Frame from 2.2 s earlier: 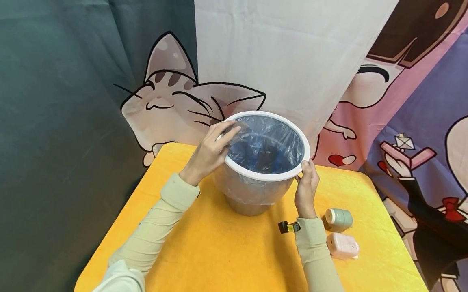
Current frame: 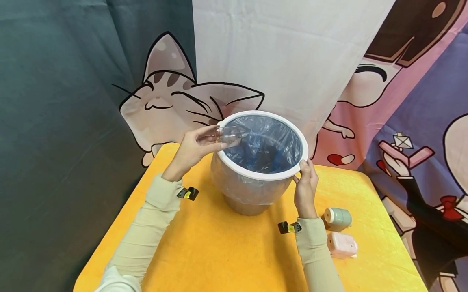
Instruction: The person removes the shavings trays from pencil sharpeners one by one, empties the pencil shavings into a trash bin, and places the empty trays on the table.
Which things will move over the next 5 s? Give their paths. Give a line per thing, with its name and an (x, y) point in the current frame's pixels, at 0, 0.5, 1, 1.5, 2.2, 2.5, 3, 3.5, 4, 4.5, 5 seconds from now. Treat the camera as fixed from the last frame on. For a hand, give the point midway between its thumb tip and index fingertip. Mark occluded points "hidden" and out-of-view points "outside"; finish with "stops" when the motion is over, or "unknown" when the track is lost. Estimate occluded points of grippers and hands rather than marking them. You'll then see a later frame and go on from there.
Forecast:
clear pinkish shavings tray: (230, 135) (221, 140) (207, 145) (197, 156) (197, 173) (198, 183) (201, 196) (207, 210) (219, 217) (236, 224) (250, 228)
left hand: (222, 135) (213, 138) (199, 143) (190, 155) (190, 174) (192, 183) (196, 197) (202, 211) (213, 220) (230, 227) (245, 230)

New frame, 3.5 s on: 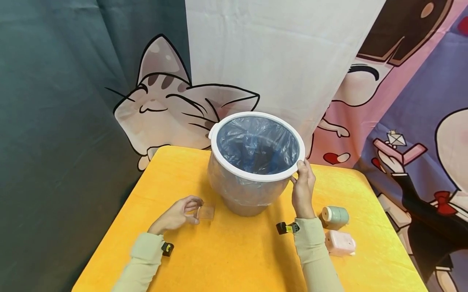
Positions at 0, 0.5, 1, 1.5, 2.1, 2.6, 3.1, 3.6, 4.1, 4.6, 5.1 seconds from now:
clear pinkish shavings tray: (205, 213) (217, 219) (234, 225) (249, 229) (268, 232) (272, 234) (272, 237) stops
left hand: (200, 214) (211, 222) (228, 229) (243, 232) (262, 234) (267, 237) (267, 240) stops
right hand: (298, 158) (299, 158) (299, 158) (299, 157) (298, 158) (299, 158) (298, 159) (299, 159) (299, 158) (302, 159) (310, 186)

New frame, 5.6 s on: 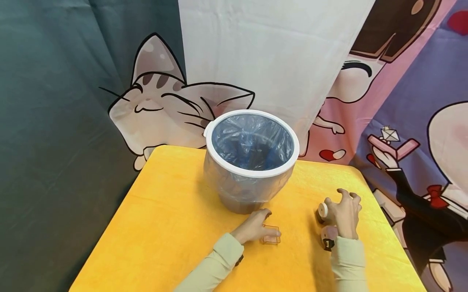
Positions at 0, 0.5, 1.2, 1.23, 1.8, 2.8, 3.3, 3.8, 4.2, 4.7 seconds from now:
green pencil sharpener: (331, 213) (332, 213) (330, 213) (330, 213) (331, 210) (306, 212) (305, 213) (305, 212) (305, 210) (317, 207)
left hand: (276, 224) (290, 218) (299, 220) (299, 220) (299, 217) (303, 216) (301, 218) (300, 220) (296, 221) (288, 217)
right hand: (334, 196) (330, 203) (327, 206) (327, 207) (327, 203) (301, 205) (298, 206) (297, 206) (300, 205) (313, 202)

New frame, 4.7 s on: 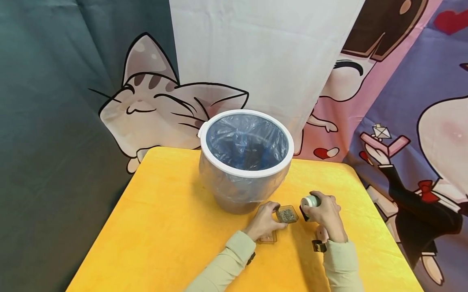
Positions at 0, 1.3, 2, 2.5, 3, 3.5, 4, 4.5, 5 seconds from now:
green pencil sharpener: (313, 205) (321, 210) stops
smoky gray shavings tray: (287, 214) (279, 213) (274, 215) (269, 218) (256, 219) (232, 219) (215, 221) (205, 216) (199, 217)
left hand: (284, 216) (276, 215) (271, 217) (265, 220) (254, 221) (228, 222) (211, 225) (200, 219) (193, 218)
right hand: (308, 201) (319, 207) (315, 199) (301, 162) (291, 146) (288, 149) (286, 150) (287, 150) (286, 154)

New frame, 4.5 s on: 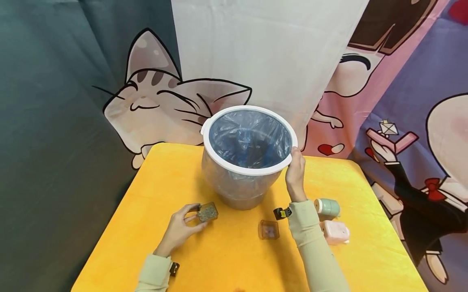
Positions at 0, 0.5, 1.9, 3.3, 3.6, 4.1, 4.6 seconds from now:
smoky gray shavings tray: (208, 213) (202, 214) (187, 203) (180, 191) (179, 190) (177, 182) (174, 173)
left hand: (203, 215) (196, 215) (181, 205) (173, 194) (172, 193) (170, 184) (166, 175)

